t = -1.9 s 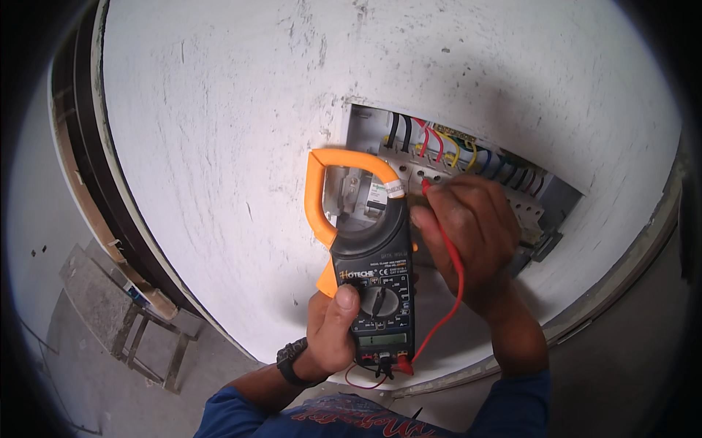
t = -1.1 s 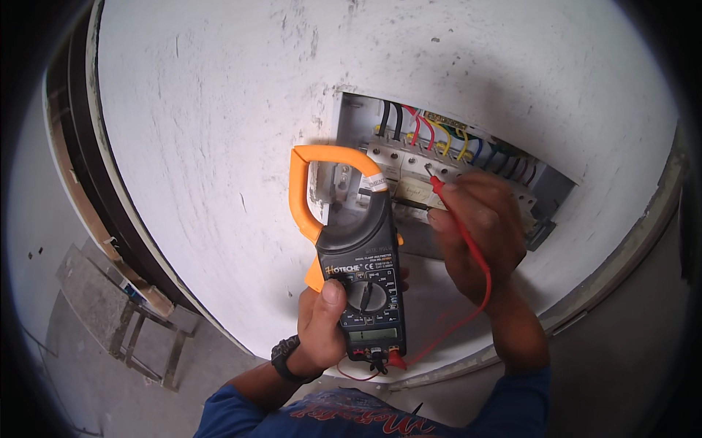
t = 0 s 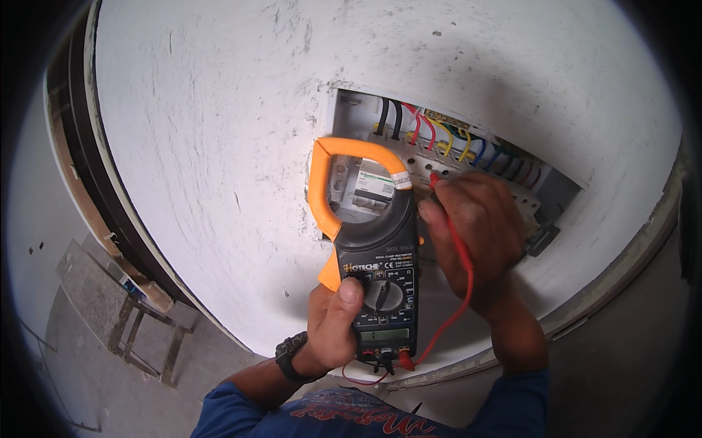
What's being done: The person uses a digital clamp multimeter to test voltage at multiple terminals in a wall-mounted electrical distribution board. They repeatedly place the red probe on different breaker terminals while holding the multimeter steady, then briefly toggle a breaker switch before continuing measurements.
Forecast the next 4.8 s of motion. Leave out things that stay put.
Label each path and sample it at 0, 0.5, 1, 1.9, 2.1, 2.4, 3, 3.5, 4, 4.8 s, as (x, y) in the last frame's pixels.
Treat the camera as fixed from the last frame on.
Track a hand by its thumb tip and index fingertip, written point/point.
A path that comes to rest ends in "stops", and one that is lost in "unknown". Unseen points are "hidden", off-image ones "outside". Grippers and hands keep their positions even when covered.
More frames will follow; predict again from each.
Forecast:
orange and black clamp multimeter: (375, 257) (374, 257) (372, 256) (372, 250) (370, 249) (340, 292) (294, 350) (299, 361) (315, 376) (325, 371)
red test probe with lead: (438, 186) (437, 186) (437, 185) (435, 186) (439, 188) (470, 322) (393, 352) (369, 363) (357, 378) (372, 365)
left hand: (343, 276)/(386, 249) (342, 277)/(389, 248) (344, 276)/(388, 248) (346, 269)/(386, 247) (343, 271)/(386, 246) (313, 317)/(360, 276) (275, 367)/(306, 335) (279, 374)/(310, 344) (293, 390)/(326, 362) (295, 383)/(334, 357)
right hand: (417, 206)/(439, 187) (416, 206)/(443, 188) (418, 208)/(442, 189) (417, 205)/(441, 191) (420, 209)/(443, 191) (445, 362)/(470, 330) (394, 359)/(391, 352) (367, 371)/(364, 362) (336, 372)/(331, 371) (349, 353)/(337, 355)

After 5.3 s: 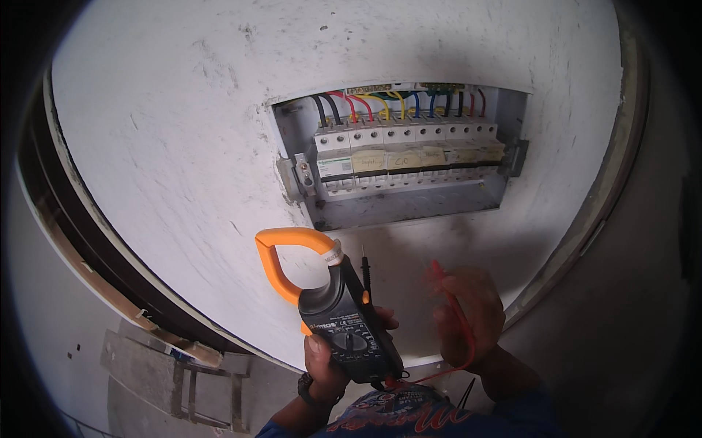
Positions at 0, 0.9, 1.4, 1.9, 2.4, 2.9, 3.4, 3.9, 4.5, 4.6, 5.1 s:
orange and black clamp multimeter: (332, 313) (366, 260) (372, 253) (377, 254) (380, 248) (376, 247) (375, 257) (385, 255) (388, 246) stops
red test probe with lead: (441, 277) (428, 179) (407, 157) (407, 154) (407, 155) (402, 154) (418, 159) (420, 153) stops
left hand: (304, 337)/(361, 297) (328, 283)/(391, 244) (340, 279)/(396, 237) (347, 279)/(396, 236) (351, 274)/(400, 234) (346, 271)/(397, 235) (347, 279)/(398, 242) (357, 282)/(407, 243) (362, 270)/(407, 232) stops
right hand: (435, 305)/(444, 282) (431, 213)/(434, 185) (415, 186)/(412, 158) (411, 179)/(412, 155) (402, 181)/(412, 156) (400, 180)/(407, 155) (410, 187)/(421, 162) (416, 179)/(425, 154) (412, 180)/(420, 156) stops

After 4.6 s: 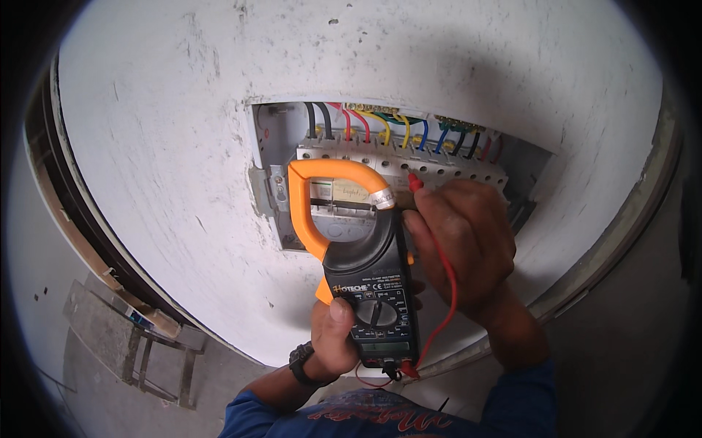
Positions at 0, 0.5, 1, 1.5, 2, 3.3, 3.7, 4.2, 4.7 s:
orange and black clamp multimeter: (364, 278) (363, 273) (360, 274) (268, 359) (256, 390) (250, 362) (268, 355) (314, 374) (298, 369)
red test probe with lead: (418, 189) (417, 189) (415, 187) (379, 341) (324, 376) (338, 395) (333, 399) (348, 383) (377, 381)
left hand: (330, 302)/(388, 262) (327, 299)/(387, 260) (323, 300)/(386, 263) (248, 386)/(305, 344) (241, 403)/(266, 378) (247, 384)/(248, 338) (252, 374)/(267, 334) (292, 384)/(322, 355) (283, 383)/(311, 356)
right hand: (406, 216)/(421, 195) (406, 217)/(419, 194) (404, 216)/(420, 195) (387, 376)/(388, 344) (323, 380)/(319, 372) (324, 394)/(319, 386) (331, 392)/(328, 384) (351, 374)/(352, 372) (363, 379)/(366, 369)

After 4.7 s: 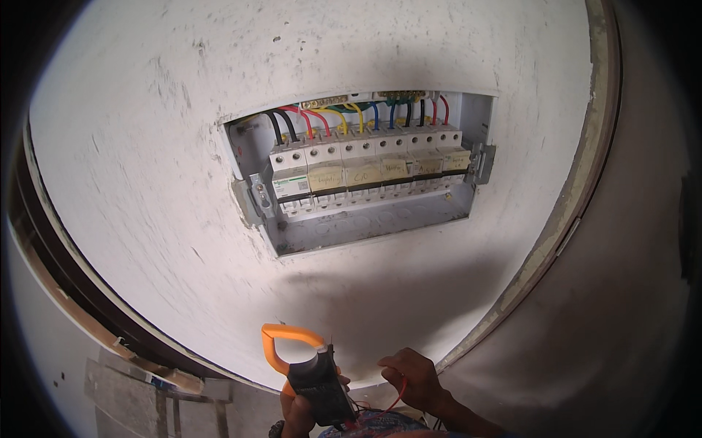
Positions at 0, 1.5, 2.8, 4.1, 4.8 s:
orange and black clamp multimeter: (314, 379) (240, 233) (238, 192) (239, 187) (237, 184)
red test probe with lead: (395, 372) (474, 240) (409, 142) (403, 120) (400, 120)
left hand: (300, 394)/(324, 365) (188, 272)/(266, 219) (180, 204)/(249, 170) (182, 204)/(251, 173) (178, 201)/(253, 170)
right hand: (380, 373)/(381, 364) (462, 304)/(471, 252) (403, 187)/(413, 145) (394, 157)/(404, 129) (393, 161)/(402, 130)

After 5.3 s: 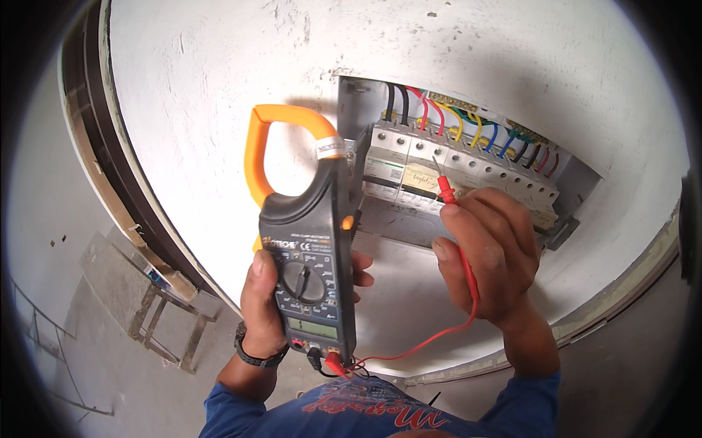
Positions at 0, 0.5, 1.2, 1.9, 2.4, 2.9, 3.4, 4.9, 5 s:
orange and black clamp multimeter: (304, 232) (331, 218) (335, 219) (336, 219) (340, 214) (346, 209) (332, 216) (331, 381) (323, 382)
red test probe with lead: (449, 197) (425, 179) (397, 158) (396, 156) (396, 150) (396, 149) (404, 161) (353, 406) (353, 418)
left hand: (244, 245)/(332, 225) (283, 227)/(355, 219) (286, 228)/(355, 217) (285, 231)/(352, 216) (299, 232)/(350, 211) (301, 220)/(352, 206) (290, 236)/(351, 218) (304, 378)/(341, 372) (298, 377)/(335, 375)
right hand: (441, 232)/(451, 206) (422, 217)/(426, 188) (389, 196)/(398, 163) (386, 190)/(397, 159) (392, 184)/(399, 159) (391, 179)/(399, 157) (404, 199)/(415, 173) (338, 398)/(334, 393) (342, 409)/(342, 403)

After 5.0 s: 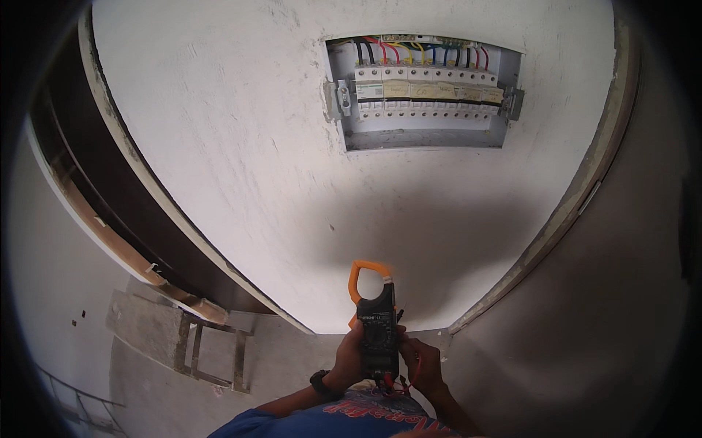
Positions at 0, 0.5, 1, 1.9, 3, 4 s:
orange and black clamp multimeter: (376, 320) (319, 355) (218, 283) (235, 254) (270, 260) (275, 264)
red test probe with lead: (415, 353) (442, 246) (397, 137) (430, 171) (454, 152) (439, 146)
left hand: (353, 320)/(384, 312) (297, 352)/(327, 339) (197, 294)/(219, 265) (215, 259)/(251, 244) (249, 269)/(284, 252) (254, 276)/(288, 257)
right hand: (402, 346)/(400, 342) (419, 214)/(428, 201) (382, 117)/(385, 97) (410, 139)/(419, 122) (431, 121)/(439, 101) (408, 125)/(418, 94)

